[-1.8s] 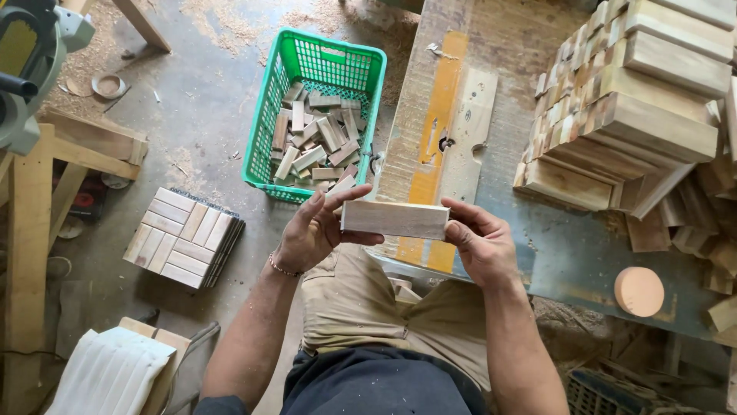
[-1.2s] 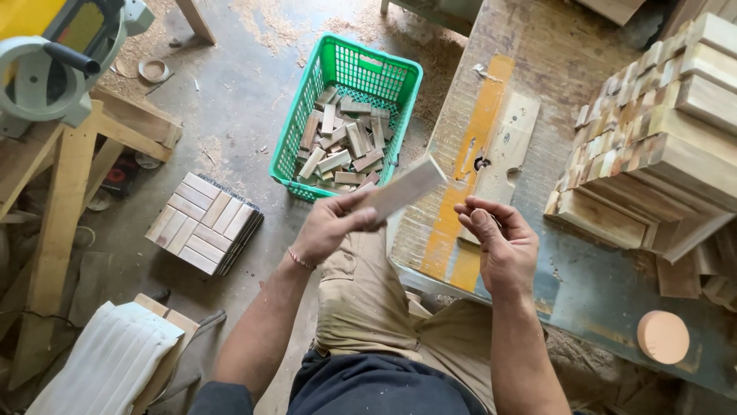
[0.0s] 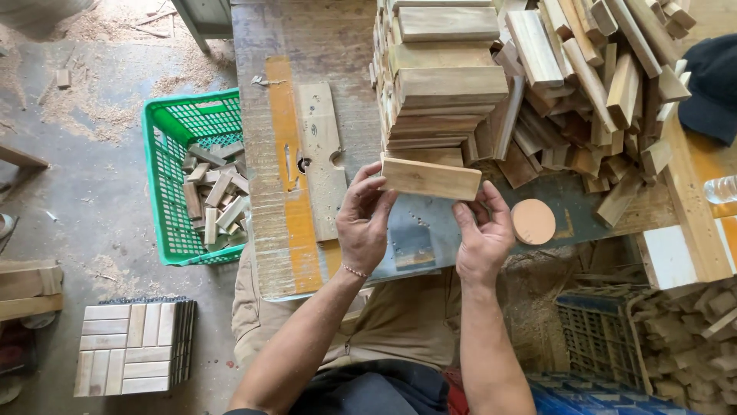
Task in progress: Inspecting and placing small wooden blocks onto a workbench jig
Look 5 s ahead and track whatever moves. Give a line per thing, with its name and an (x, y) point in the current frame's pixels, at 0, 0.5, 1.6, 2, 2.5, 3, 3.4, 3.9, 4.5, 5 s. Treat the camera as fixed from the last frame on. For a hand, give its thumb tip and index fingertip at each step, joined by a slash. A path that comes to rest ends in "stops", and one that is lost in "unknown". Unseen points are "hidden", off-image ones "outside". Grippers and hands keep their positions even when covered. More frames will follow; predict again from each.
pale wooden block: (431, 179) (347, 203) (282, 197) (280, 163) (280, 120) (255, 165) (267, 246) (284, 228) (281, 168) (278, 146)
left hand: (397, 193)/(386, 175) (306, 230)/(282, 207) (274, 207)/(270, 187) (272, 175)/(271, 156) (267, 129)/(264, 111) (258, 162)/(233, 146) (236, 240)/(230, 229) (276, 236)/(268, 219) (272, 178)/(268, 163) (269, 157)/(266, 143)
right hand: (453, 206)/(488, 183) (380, 223)/(401, 197) (288, 202)/(288, 182) (272, 169)/(287, 148) (270, 125)/(282, 108) (245, 219)/(263, 153) (282, 258)/(279, 226) (294, 235)/(291, 205) (285, 172)/(291, 153) (277, 150)/(285, 132)

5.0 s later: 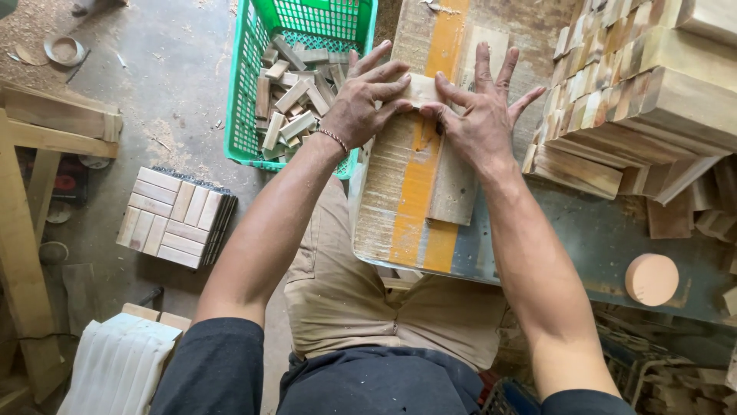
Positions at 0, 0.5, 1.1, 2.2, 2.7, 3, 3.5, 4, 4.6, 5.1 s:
pale wooden block: (416, 90) (432, 48) (403, 175) (289, 88) (305, 108) stops
wooden block with dark streak: (578, 173) (578, 173) (578, 173) (578, 173) (578, 173) (578, 173) (519, 216) (396, 195) (386, 195) (391, 189)
left hand: (409, 105)/(413, 87) (427, 65)/(420, 60) (315, 195)/(353, 180) (284, 181)/(233, 157) (496, 259)/(501, 233) (570, 229)/(571, 169) (508, 260)/(492, 218) (362, 230)/(337, 198) (408, 225)/(427, 201) (383, 215)/(377, 170)
right hand: (425, 102)/(438, 79) (431, 87)/(447, 43) (457, 217)/(468, 186) (349, 203)/(353, 163) (605, 248)/(635, 234) (611, 231)/(659, 216) (558, 264)/(614, 248) (434, 244)/(464, 216) (432, 245)/(454, 214) (407, 224)/(420, 177)

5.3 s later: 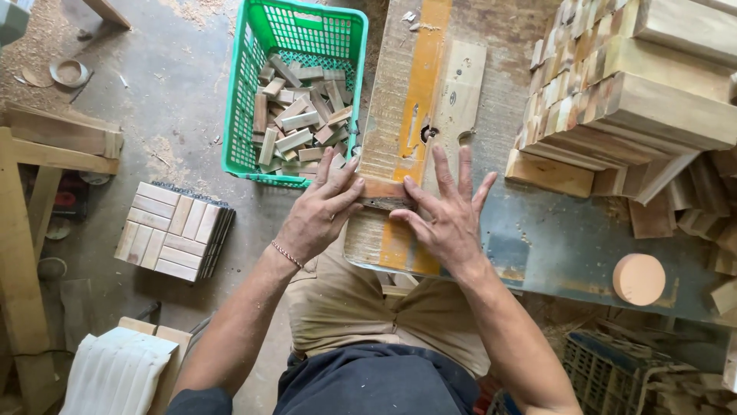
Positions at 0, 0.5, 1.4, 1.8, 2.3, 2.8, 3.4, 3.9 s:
wooden block with dark streak: (379, 191) (393, 135) (396, 123) (399, 109) (399, 49) (380, 198) (382, 201) (394, 144)
left hand: (363, 202)/(367, 180) (377, 142)/(379, 118) (377, 135)/(381, 110) (378, 123)/(384, 98) (378, 80)/(374, 37) (382, 193)/(359, 179) (369, 213)/(371, 196) (387, 153)/(386, 134)
right hand: (392, 211)/(403, 180) (403, 148)/(413, 125) (405, 138)/(418, 110) (406, 127)/(420, 97) (440, 65)/(450, 41) (389, 238)/(408, 200) (392, 225)/(399, 192) (410, 155)/(418, 135)

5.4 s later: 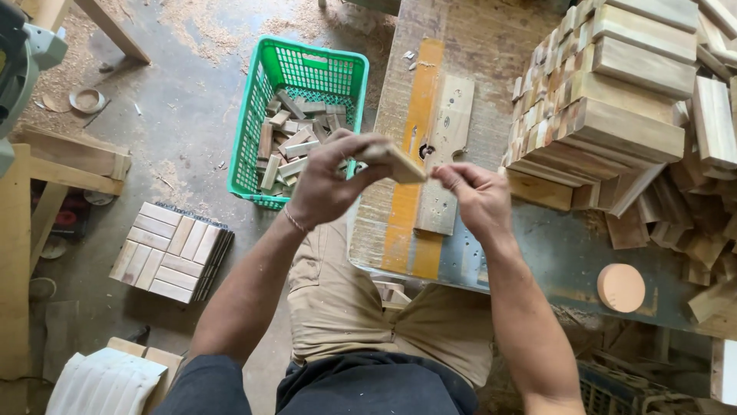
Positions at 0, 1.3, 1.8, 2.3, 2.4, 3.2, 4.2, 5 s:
wooden block with dark streak: (386, 158) (419, 150) (422, 105) (421, 86) (415, 89) (359, 149) (322, 199) (319, 198)
left hand: (389, 172)/(387, 141) (392, 202)/(417, 122) (400, 152)/(420, 75) (404, 137)/(418, 57) (412, 117)/(413, 74) (333, 125)/(362, 100) (306, 210)/(301, 184) (283, 212)/(267, 183)
right hand: (432, 168)/(432, 165) (402, 187)/(410, 163) (408, 144)/(417, 120) (413, 124)/(428, 98) (422, 136)/(441, 100) (376, 223)/(410, 165) (363, 229)/(372, 205) (370, 195)/(372, 181)

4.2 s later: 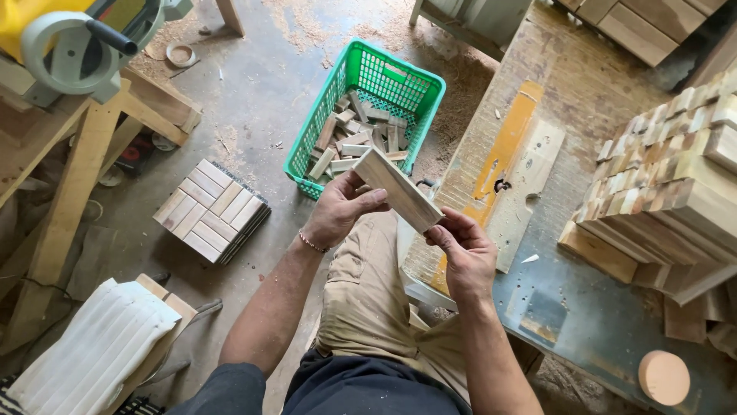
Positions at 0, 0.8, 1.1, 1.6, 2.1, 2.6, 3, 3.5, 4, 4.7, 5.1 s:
wooden block with dark streak: (398, 190) (397, 188) (380, 188) hidden hidden hidden hidden hidden hidden hidden hidden
tan wooden block: (599, 252) (599, 252) (599, 252) (599, 252) (593, 237) (438, 208) (434, 200) (461, 178) (470, 154) (496, 114) (476, 151)
left hand: (380, 196)/(380, 170) (361, 192)/(351, 161) (343, 201)/(330, 174) (397, 167)/(375, 145) (593, 259)/(589, 218) (435, 194)/(427, 173) (440, 189)/(425, 160) (472, 173)/(471, 159) (477, 153)/(478, 137) (494, 113)/(500, 85) (495, 154)/(479, 135)
right hand: (432, 230)/(446, 208) (448, 198)/(451, 185) (432, 195)/(434, 181) (543, 256)/(556, 238) (612, 280)/(663, 278) (486, 225)/(496, 212) (465, 218)/(476, 194) (485, 183)/(493, 166) (492, 161)/(501, 144) (515, 121)/(524, 111) (480, 192)/(514, 159)

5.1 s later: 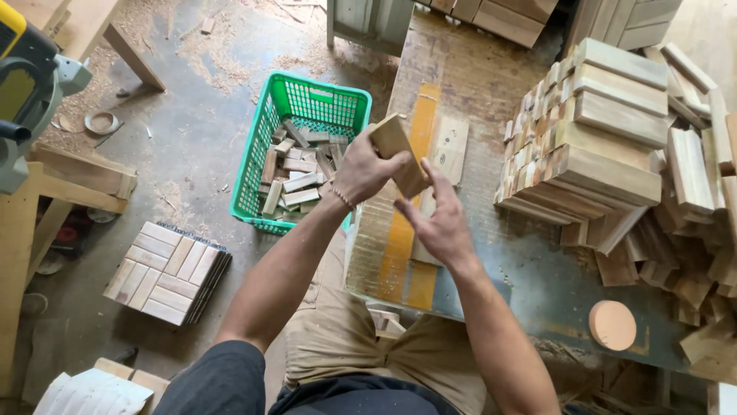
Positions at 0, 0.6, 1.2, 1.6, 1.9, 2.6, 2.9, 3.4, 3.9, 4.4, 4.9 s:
tan wooden block: (400, 156) (385, 218) (408, 152) (410, 132) (421, 114) (464, 203) (467, 220) (377, 204) hidden hidden hidden
brown wooden block: outside outside outside outside outside outside outside outside outside outside (673, 261)
left hand: (409, 157)/(393, 142) (380, 222)/(379, 197) (404, 164)/(404, 150) (405, 144)/(407, 131) (410, 125)/(412, 105) (415, 176)/(443, 174) (415, 197)/(444, 186) (344, 209)/(345, 190) (431, 195)/(424, 167) (694, 270)/(704, 254) (671, 253)/(646, 218)
right hand: (396, 197)/(423, 159) (398, 237)/(405, 210) (411, 168)/(422, 148) (412, 148)/(424, 128) (423, 123)/(433, 110) (499, 203)/(505, 187) (520, 218)/(514, 209) (451, 235)/(451, 209) (544, 266)/(554, 248) outside (659, 296)/(708, 291)

